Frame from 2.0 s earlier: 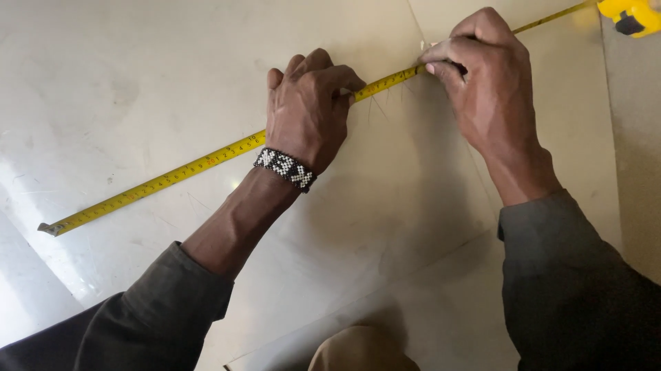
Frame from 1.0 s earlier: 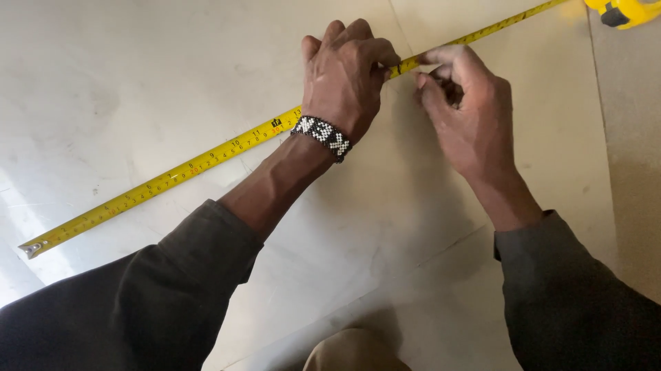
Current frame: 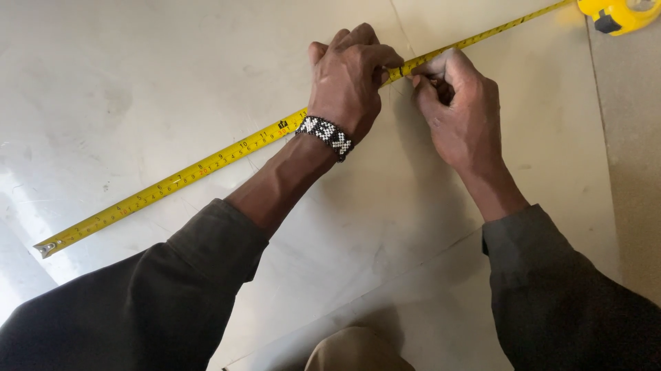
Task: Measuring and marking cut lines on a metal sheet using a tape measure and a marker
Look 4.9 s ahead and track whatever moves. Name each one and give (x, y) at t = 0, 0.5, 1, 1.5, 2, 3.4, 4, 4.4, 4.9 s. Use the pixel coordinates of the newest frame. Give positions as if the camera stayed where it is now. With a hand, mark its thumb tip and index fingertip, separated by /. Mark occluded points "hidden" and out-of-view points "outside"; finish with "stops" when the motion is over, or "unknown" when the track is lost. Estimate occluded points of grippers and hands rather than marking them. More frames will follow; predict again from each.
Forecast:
yellow tape measure: (618, 15) (610, 14) (611, 14) (611, 14) (610, 13) (371, 13) (264, 169) (280, 287) (279, 322)
small metal scriber: (409, 77) (407, 79) (408, 76) (406, 78) (406, 78) outside hidden hidden hidden
left hand: (371, 71)/(400, 71) (372, 71)/(399, 71) (371, 72)/(401, 72) (369, 71)/(400, 73) (368, 72)/(397, 72) (276, 30)/outside (245, 168)/(248, 104) outside outside
right hand: (417, 81)/(422, 83) (414, 81)/(420, 81) (416, 80)/(419, 81) (414, 82)/(420, 84) (413, 77)/(420, 83) (338, 36)/outside (280, 159)/(318, 111) (301, 241)/(308, 199) (299, 260)/(304, 207)

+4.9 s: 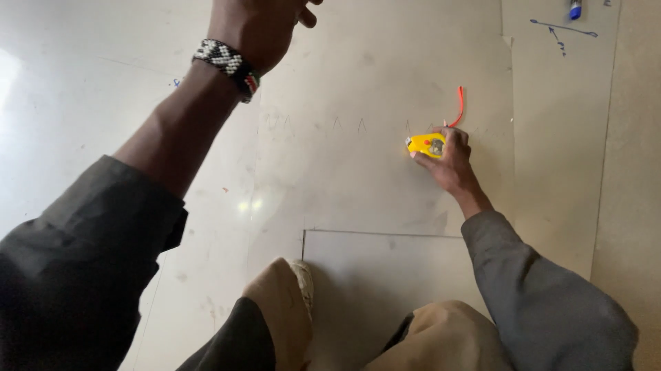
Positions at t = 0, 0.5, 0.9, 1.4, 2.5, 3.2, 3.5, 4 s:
yellow tape measure: (428, 145) (406, 195) (405, 218) (405, 218) (407, 191) (415, 195) stops
left hand: (311, 5)/(311, 21) (284, 99)/(304, 94) (317, 109)/(337, 108) (374, 144)/(369, 161) (382, 46)/(367, 64) (392, 5)/(399, 20) (405, 43)/(390, 12) (395, 61)/(381, 24)
right hand: (416, 155)/(432, 131) (394, 198)/(420, 173) (441, 177)/(428, 171) (374, 159)/(369, 153) (422, 169)/(426, 165) (434, 142)/(440, 151) (516, 59)/(513, 64) outside

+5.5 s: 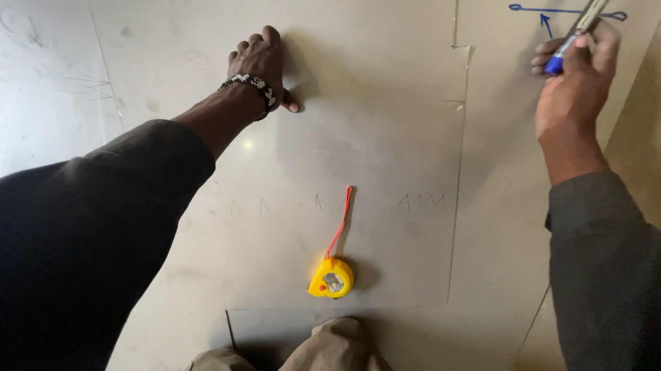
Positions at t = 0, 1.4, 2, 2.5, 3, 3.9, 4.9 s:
yellow tape measure: (332, 278) (486, 234) (497, 225) stops
blue marker pen: (578, 31) (479, 229) (470, 151) (495, 137) (457, 130) (479, 84) (430, 313)
blue marker cap: hidden (469, 229) (471, 140) (505, 128) (459, 120) (474, 72) (439, 346)
notched metal sheet: (294, 134) (294, 134) (294, 134) (294, 134) (294, 134) (303, 135) (291, 156)
left hand: (299, 118)/(271, 54) (313, 110)/(329, 113) (342, 144)/(352, 155) (310, 135)/(319, 129) (214, 116)/(209, 100) (131, 204)/(129, 204) (162, 221)/(165, 220)
right hand: (581, 40)/(578, 23) (476, 271)/(481, 238) (449, 179)/(456, 171) (467, 168)/(466, 167) (447, 170)/(457, 169) (460, 132)/(464, 124) (413, 331)/(407, 328)

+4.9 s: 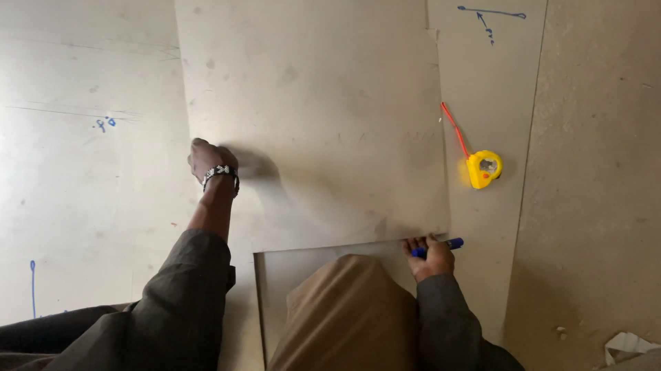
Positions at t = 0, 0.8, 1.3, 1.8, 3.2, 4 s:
blue marker pen: (438, 247) outside (265, 230) (317, 193) (293, 316) (117, 367)
blue marker cap: (453, 243) hidden (264, 218) (306, 184) (275, 291) hidden
notched metal sheet: (318, 108) (180, 148) (67, 80) (174, 48) (283, 78) (283, 78)
left hand: (211, 155)/(213, 156) (30, 134)/(45, 124) outside (26, 159)/(32, 139) (206, 214)/(134, 251) (168, 83)/(156, 86)
right hand: (430, 235)/(425, 236) outside (257, 245)/(271, 240) (325, 215)/(336, 205) (285, 332)/(275, 305) (102, 368)/outside

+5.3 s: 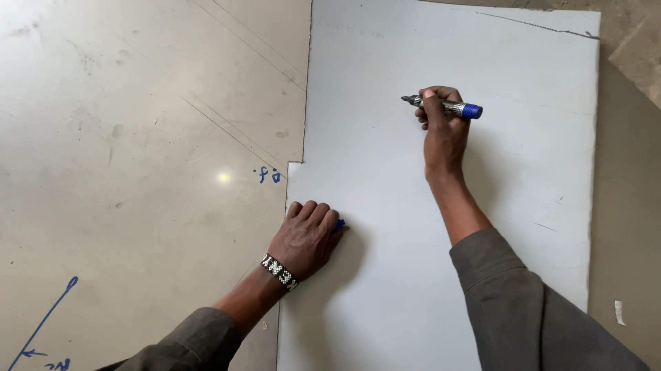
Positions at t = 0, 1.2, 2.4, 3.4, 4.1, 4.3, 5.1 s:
blue marker pen: (444, 105) (424, 116) (442, 125) (446, 172) (464, 197) (465, 198) (521, 206)
right hand: (426, 91)/(423, 96) (406, 104)/(403, 104) (427, 116)/(422, 115) (429, 160)/(424, 162) (447, 183)/(442, 185) (448, 183)/(442, 185) (504, 191)/(496, 191)

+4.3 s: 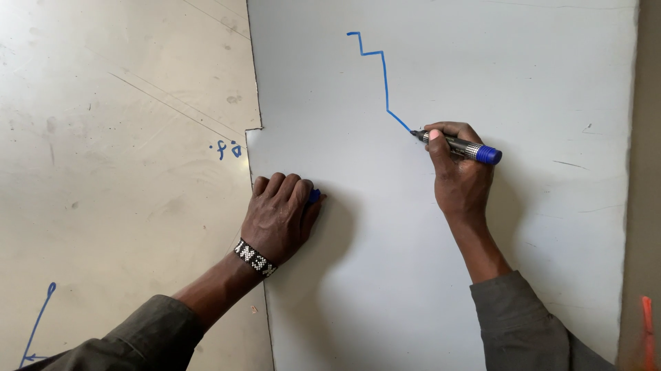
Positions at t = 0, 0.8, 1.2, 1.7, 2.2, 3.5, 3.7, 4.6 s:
blue marker pen: (459, 146) (533, 147) (559, 146) (577, 124) (587, 99) (588, 28) (604, 26) (607, 6)
right hand: (436, 132)/(430, 135) (509, 130)/(501, 132) (537, 129)/(524, 131) (555, 108)/(543, 108) (559, 83)/(551, 82) (563, 15)/(548, 22) (582, 14)/(563, 20) outside

